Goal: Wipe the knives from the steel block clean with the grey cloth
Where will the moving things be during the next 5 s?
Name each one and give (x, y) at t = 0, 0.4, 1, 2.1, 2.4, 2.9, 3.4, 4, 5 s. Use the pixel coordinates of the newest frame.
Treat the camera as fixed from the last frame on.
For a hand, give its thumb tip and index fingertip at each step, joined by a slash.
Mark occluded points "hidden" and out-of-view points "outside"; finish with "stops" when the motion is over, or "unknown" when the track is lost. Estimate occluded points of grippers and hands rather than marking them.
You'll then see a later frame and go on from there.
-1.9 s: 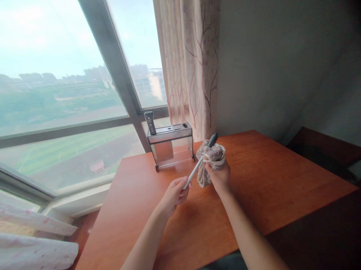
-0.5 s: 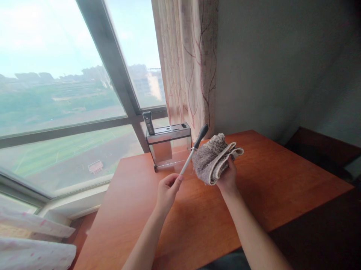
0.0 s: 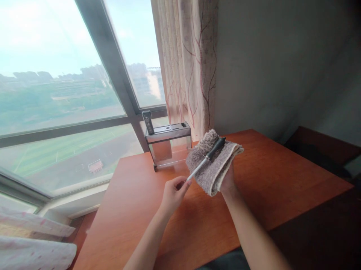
honing steel with black handle: (204, 161) (201, 159) (207, 166) (204, 171) (201, 168) (202, 172) (200, 165) (199, 166) (203, 166)
left hand: (192, 182)/(190, 188) (188, 181)/(188, 184) (193, 184)/(193, 196) (193, 181)/(194, 193) (189, 181)/(189, 183) (192, 180)/(193, 194) (188, 180)/(189, 186) (190, 180)/(191, 188) (189, 180)/(189, 182)
right hand: (231, 154)/(213, 151) (232, 157)/(211, 151) (219, 157)/(216, 154) (213, 157)/(213, 150) (213, 156)/(214, 150) (213, 160)/(211, 153) (207, 162)/(209, 154) (206, 162)/(207, 155) (222, 154)/(219, 150)

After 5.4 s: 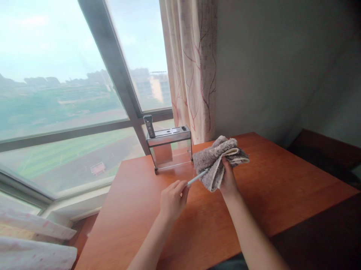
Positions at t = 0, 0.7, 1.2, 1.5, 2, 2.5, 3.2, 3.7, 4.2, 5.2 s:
honing steel with black handle: (204, 173) (204, 174) (208, 181) (203, 174) (203, 173) (204, 173) (204, 175) (205, 177) (205, 176) (199, 169)
grey cloth: (218, 161) (219, 162) (222, 165) (219, 162) (221, 161) (220, 161) (222, 160) (222, 162) (210, 166) (217, 162)
left hand: (188, 187)/(189, 188) (190, 185)/(190, 186) (194, 187)/(197, 203) (190, 185)/(189, 186) (188, 185)/(188, 190) (191, 187)/(189, 189) (192, 188)/(190, 190) (192, 188)/(192, 194) (195, 187)/(196, 198) (189, 183)/(190, 190)
right hand: (223, 157)/(220, 151) (223, 158)/(221, 152) (227, 160)/(219, 155) (226, 157)/(222, 151) (228, 157)/(223, 152) (229, 156)/(224, 151) (230, 156)/(224, 151) (233, 157)/(223, 153) (217, 164)/(207, 160) (226, 156)/(216, 152)

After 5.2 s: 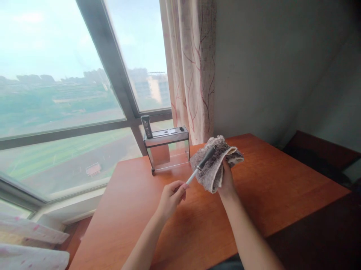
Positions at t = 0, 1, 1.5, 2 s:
honing steel with black handle: (197, 170) (202, 180) (198, 175) (200, 178)
grey cloth: (214, 163) (211, 165) (211, 162) (207, 165)
left hand: (186, 185)/(188, 191) (192, 188)/(195, 200) (190, 188)/(191, 192) (192, 188)/(196, 197)
right hand: (223, 157)/(214, 153) (218, 163)/(207, 159) (212, 161)/(212, 162) (215, 164)/(208, 158)

